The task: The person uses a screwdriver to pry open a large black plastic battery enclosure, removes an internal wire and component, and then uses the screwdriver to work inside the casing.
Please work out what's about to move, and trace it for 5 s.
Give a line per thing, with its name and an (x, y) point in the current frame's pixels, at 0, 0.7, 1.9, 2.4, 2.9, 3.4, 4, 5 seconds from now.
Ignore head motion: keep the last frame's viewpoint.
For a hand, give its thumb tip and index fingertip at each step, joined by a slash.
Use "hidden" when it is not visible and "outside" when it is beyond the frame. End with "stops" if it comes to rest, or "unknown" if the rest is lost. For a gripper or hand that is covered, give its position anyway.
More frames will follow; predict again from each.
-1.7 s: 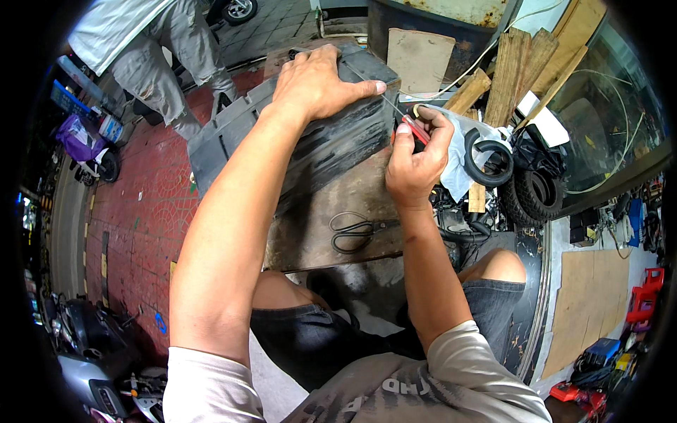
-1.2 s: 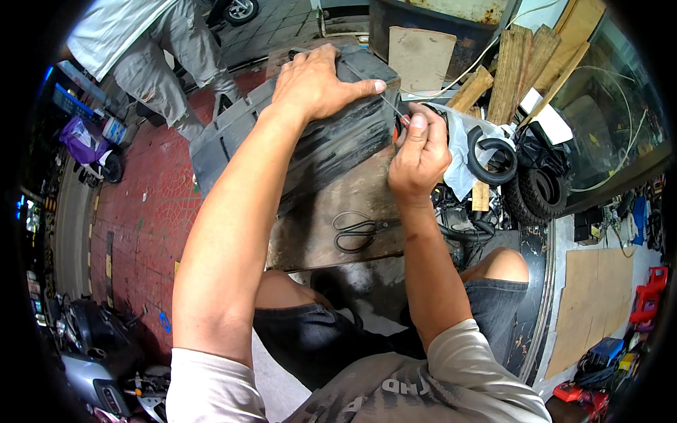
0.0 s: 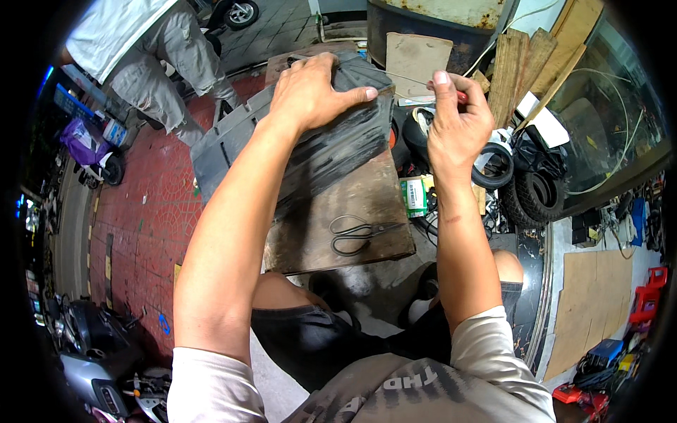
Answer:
large black plastic battery enclosure: (301, 143) (301, 140) (306, 148) (309, 152) (307, 154) (307, 155) (305, 153) (299, 143)
red-handled screwdriver: (434, 87) (376, 31) (413, 58) (428, 65) (439, 73) (431, 78) (488, 88) (489, 123)
small screw: hidden hidden hidden hidden hidden hidden (366, 90) (407, 219)
left hand: (372, 97)/(328, 60) (367, 97)/(328, 62) (365, 101)/(340, 79) (365, 101)/(348, 83) (363, 100)/(350, 77) (364, 101)/(355, 79) (364, 95)/(363, 83) (404, 216)/(402, 219)
right hand: (438, 73)/(437, 85) (359, 15)/(371, 38) (404, 35)/(403, 63) (426, 43)/(418, 69) (436, 49)/(426, 72) (423, 57)/(417, 80) (512, 64)/(490, 75) (505, 105)/(486, 110)

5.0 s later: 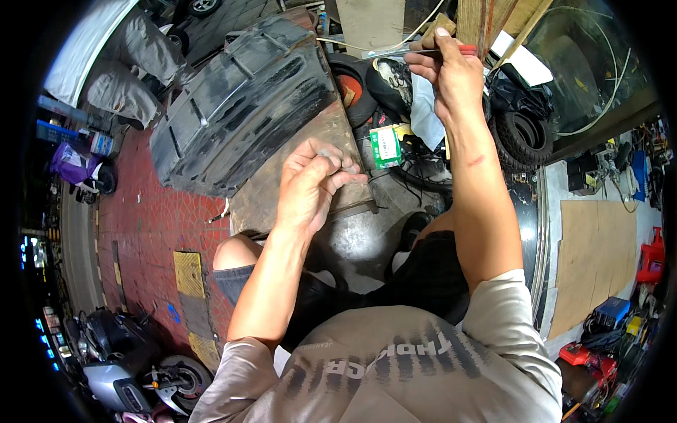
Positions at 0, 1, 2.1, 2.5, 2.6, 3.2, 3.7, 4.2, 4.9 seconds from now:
red-handled screwdriver: (428, 51) (427, 54) (520, 356) outside outside (462, 402) (504, 340) (555, 292) (553, 273)
small screw: (338, 161) (340, 156) (383, 249) (428, 312) (426, 312) (405, 280) (411, 228) hidden hidden
left hand: (334, 159)/(334, 162) (334, 155)/(341, 152) (370, 249)/(394, 239) (414, 310)/(439, 305) (413, 309)/(437, 304) (393, 276)/(416, 271) (393, 217)/(410, 217) (300, 143)/(305, 147) (311, 102)/(307, 112)
right hand: (441, 29)/(423, 38) (441, 32)/(423, 43) (589, 379)/(544, 347) outside outside outside/(518, 386) (532, 380)/(558, 313) (566, 288)/(559, 268) (560, 287)/(555, 282)

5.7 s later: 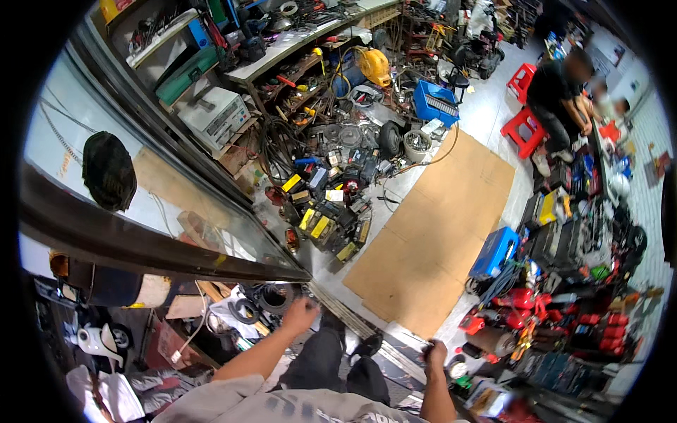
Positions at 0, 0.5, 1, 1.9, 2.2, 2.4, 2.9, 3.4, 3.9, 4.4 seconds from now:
red-handled screwdriver: (388, 288) (433, 216) (344, 112) (302, 83) hidden hidden hidden hidden hidden hidden
green-handled screwdriver: hidden hidden (290, 73) (290, 73) (290, 73) (292, 75) (300, 83) (308, 88) (292, 83) (276, 78)
left hand: (317, 309)/(309, 305) (287, 97)/(276, 91) (253, 85)/(246, 71) (247, 84)/(247, 67) (247, 82)/(245, 67) (247, 83)/(246, 67) (248, 84)/(246, 68) (248, 86)/(245, 69) (250, 81)/(247, 66) (250, 81)/(247, 66)
right hand: (436, 340)/(428, 340) (433, 217)/(432, 218) (350, 120)/(348, 119) (304, 81)/(305, 80) (297, 69)/(299, 66) (293, 71)/(294, 70) (307, 88)/(306, 89) (315, 94)/(314, 92) (284, 70)/(284, 67) (281, 83)/(280, 80)

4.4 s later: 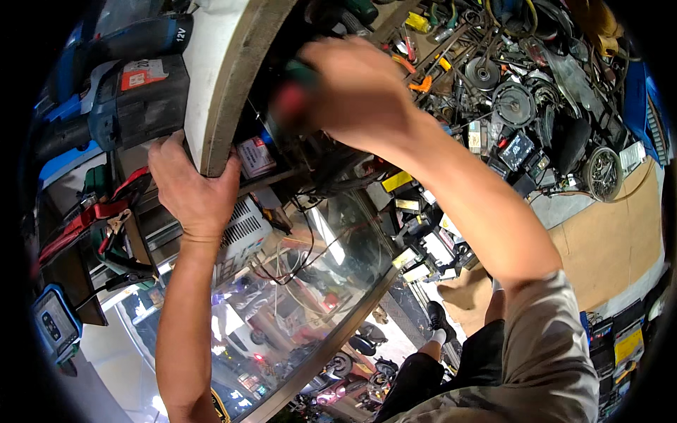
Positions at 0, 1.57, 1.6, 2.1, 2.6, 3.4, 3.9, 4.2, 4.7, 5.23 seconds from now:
green-handled screwdriver: (299, 72) hidden hidden (303, 85) (303, 85) (303, 85) (303, 85) (305, 81) (308, 74) (312, 66)
long flat orange-red tool: (336, 95) (336, 95) (336, 95) (336, 95) (336, 95) (336, 95) (336, 95) (336, 77) (336, 41) (339, 87)
left hand: (220, 149)/(178, 131) (210, 169)/(168, 146) (211, 168)/(169, 145) (216, 149)/(171, 130) (226, 149)/(188, 129) (198, 146)/(165, 132) (208, 142)/(176, 131) stops
right hand: (319, 96)/(315, 71) (296, 77)/(299, 76) (297, 79)/(299, 77) (392, 59)/(369, 17) (412, 66)/(371, 16) (401, 51)/(372, 17) (383, 106)/(340, 62) (347, 115)/(315, 105) (358, 31)/(320, 21) (328, 66)/(312, 50)

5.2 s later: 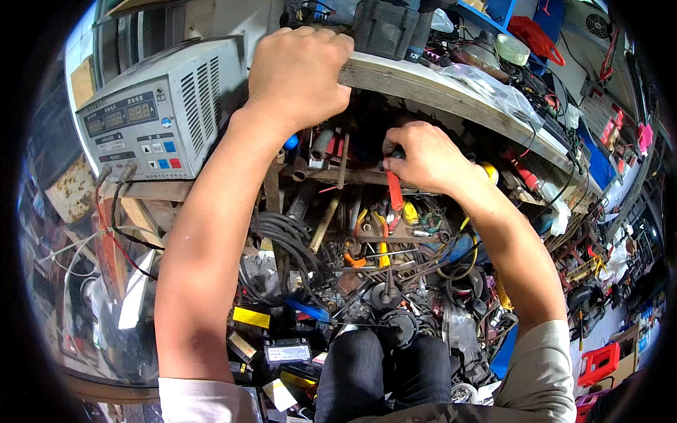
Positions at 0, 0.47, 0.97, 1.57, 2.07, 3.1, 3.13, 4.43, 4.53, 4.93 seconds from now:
green-handled screwdriver: (396, 153) (398, 147) (398, 147) hidden hidden (476, 186) (478, 187) hidden hidden hidden
left hand: (331, 75)/(341, 47) (329, 73)/(343, 45) (329, 72)/(342, 45) (325, 72)/(341, 44) (333, 73)/(338, 47) (319, 70)/(342, 42) (316, 71)/(340, 42) unknown
right hand: (393, 165)/(393, 150) (356, 120)/(347, 96) (384, 82)/(387, 71) (371, 82)/(370, 72) (366, 107)/(368, 87) (502, 201)/(487, 194) (501, 201)/(485, 194) unknown

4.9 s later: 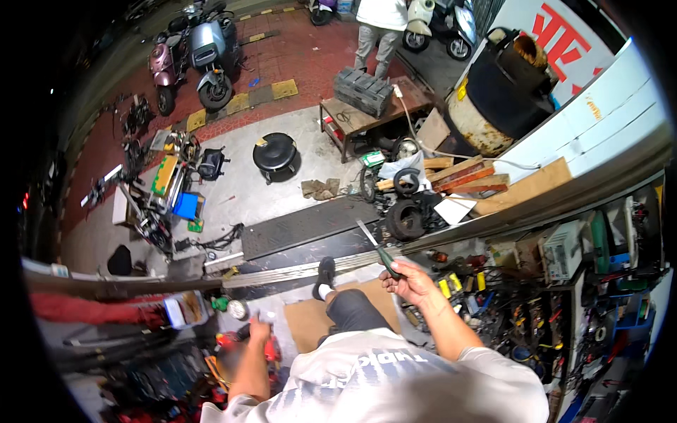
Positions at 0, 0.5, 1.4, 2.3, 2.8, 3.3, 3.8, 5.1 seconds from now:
large black plastic battery enclosure: (363, 91) (363, 91) (363, 91) (363, 91) (363, 91) (363, 91) (376, 99) (375, 98)
green-handled screwdriver: (381, 252) (329, 159) (337, 120) (365, 105) (372, 91) (372, 93) (374, 94) (371, 89)
round black stool: (275, 154) (275, 154) (275, 154) (289, 157) hidden hidden hidden hidden
left hand: (268, 321)/(262, 310) (222, 283)/(227, 286) (322, 133)/(322, 136) (317, 143)/(315, 146) (331, 129)/(331, 130) (348, 87)/(351, 85) (389, 83)/(391, 81) (385, 83)/(390, 81)
right hand: (392, 265)/(385, 266) (328, 152)/(323, 156) (335, 117)/(341, 119) (358, 103)/(366, 107) (373, 96)/(379, 97) (370, 97)/(377, 99) (376, 96)/(374, 97) (376, 98)/(380, 102)

